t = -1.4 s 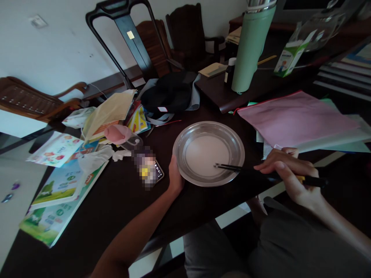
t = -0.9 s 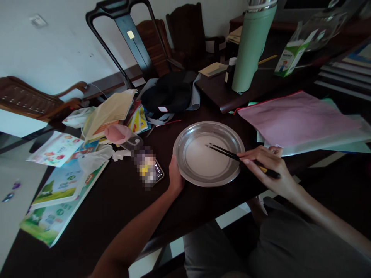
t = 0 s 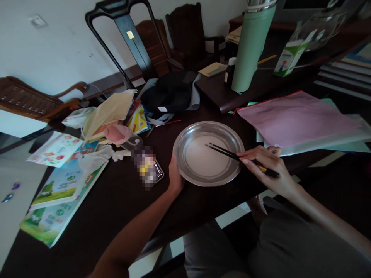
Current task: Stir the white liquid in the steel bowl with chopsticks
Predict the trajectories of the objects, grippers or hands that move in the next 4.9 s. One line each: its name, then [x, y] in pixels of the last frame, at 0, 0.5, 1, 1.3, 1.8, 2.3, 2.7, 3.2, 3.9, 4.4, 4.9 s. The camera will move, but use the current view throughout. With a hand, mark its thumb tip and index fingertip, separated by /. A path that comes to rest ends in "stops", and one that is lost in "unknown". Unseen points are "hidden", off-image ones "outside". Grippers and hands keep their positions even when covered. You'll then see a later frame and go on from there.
pair of black chopsticks: [243, 160] [256, 173] [259, 163] [257, 172] [261, 164] [234, 161] [267, 171] [240, 160] [237, 160] [263, 173] [249, 160]
right hand: [244, 161]/[242, 165] [258, 165]/[252, 175] [262, 158]/[255, 167] [259, 165]/[252, 175] [265, 157]/[255, 166] [237, 164]/[232, 165] [274, 158]/[262, 172] [242, 160]/[238, 163] [239, 163]/[235, 165] [266, 164]/[256, 174] [251, 158]/[246, 164]

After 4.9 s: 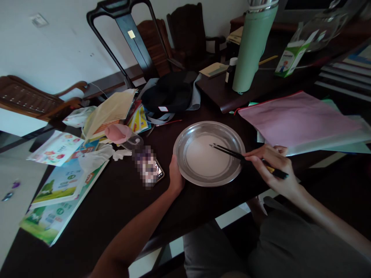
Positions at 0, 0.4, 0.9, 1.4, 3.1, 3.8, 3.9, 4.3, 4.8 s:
pair of black chopsticks: [249, 160] [256, 173] [251, 161] [242, 170] [246, 169] [266, 173] [259, 172] [240, 160] [253, 170]
right hand: [251, 158]/[247, 164] [259, 165]/[252, 175] [253, 158]/[248, 165] [245, 168]/[242, 173] [249, 167]/[245, 172] [271, 162]/[260, 174] [264, 164]/[256, 174] [241, 161]/[238, 164] [256, 165]/[249, 173]

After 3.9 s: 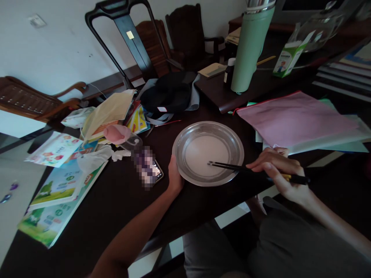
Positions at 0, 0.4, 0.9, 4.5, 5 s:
pair of black chopsticks: [257, 171] [238, 160] [251, 170] [239, 159] [255, 172]
right hand: [262, 164]/[254, 174] [240, 161]/[236, 164] [254, 164]/[248, 172] [241, 160]/[238, 163] [258, 163]/[252, 175]

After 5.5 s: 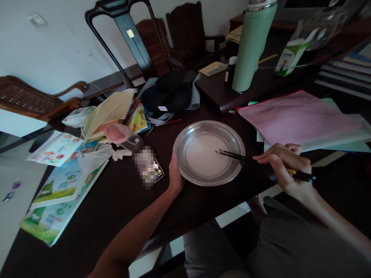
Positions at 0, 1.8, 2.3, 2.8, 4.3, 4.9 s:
pair of black chopsticks: [264, 164] [269, 170] [248, 159] [245, 169] [238, 166] [247, 169]
left hand: [173, 153]/[184, 153] [176, 154]/[184, 152] [177, 154]/[184, 152] [176, 154]/[183, 152] [165, 168]/[169, 155] [146, 188]/[149, 178]
right hand: [269, 156]/[260, 166] [272, 159]/[263, 172] [248, 158]/[246, 163] [248, 164]/[243, 172] [241, 167]/[240, 171] [249, 164]/[246, 172]

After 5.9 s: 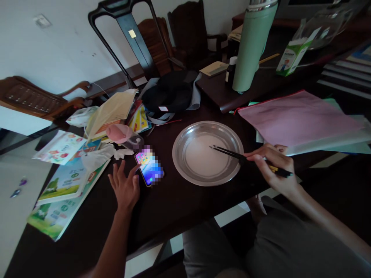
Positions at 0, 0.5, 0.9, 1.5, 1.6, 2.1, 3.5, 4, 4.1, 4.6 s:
pair of black chopsticks: [251, 160] [239, 158] [239, 168] [239, 168] [234, 165] [244, 169] [235, 162] [237, 164] [233, 160] [239, 169]
left hand: [137, 175]/[139, 165] [129, 178]/[135, 165] [128, 179]/[138, 168] [131, 181]/[142, 171] [131, 181]/[141, 171] [136, 186]/[146, 179] [136, 176]/[137, 164] [133, 176]/[132, 163] [135, 178]/[138, 163] [168, 154]/[179, 149]
right hand: [253, 157]/[248, 164] [240, 162]/[238, 165] [242, 166]/[240, 172] [243, 166]/[240, 172] [237, 165]/[234, 168] [249, 164]/[243, 172] [237, 164]/[234, 166] [239, 163]/[234, 167] [235, 161]/[232, 164] [244, 167]/[239, 172]

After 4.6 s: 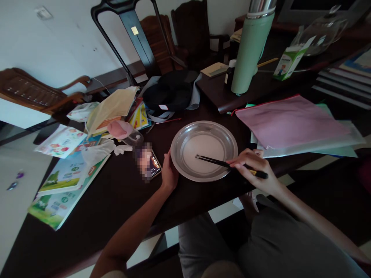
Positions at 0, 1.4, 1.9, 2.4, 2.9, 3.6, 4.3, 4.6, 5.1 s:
pair of black chopsticks: [232, 166] [227, 161] [231, 164] [243, 167] [252, 164] [254, 167] [252, 169] [229, 161] [236, 168]
right hand: [236, 164]/[232, 169] [230, 163]/[227, 165] [235, 161]/[231, 165] [248, 160]/[240, 168] [257, 157]/[248, 166] [260, 158]/[249, 168] [258, 161]/[248, 171] [233, 163]/[229, 166] [240, 165]/[235, 170]

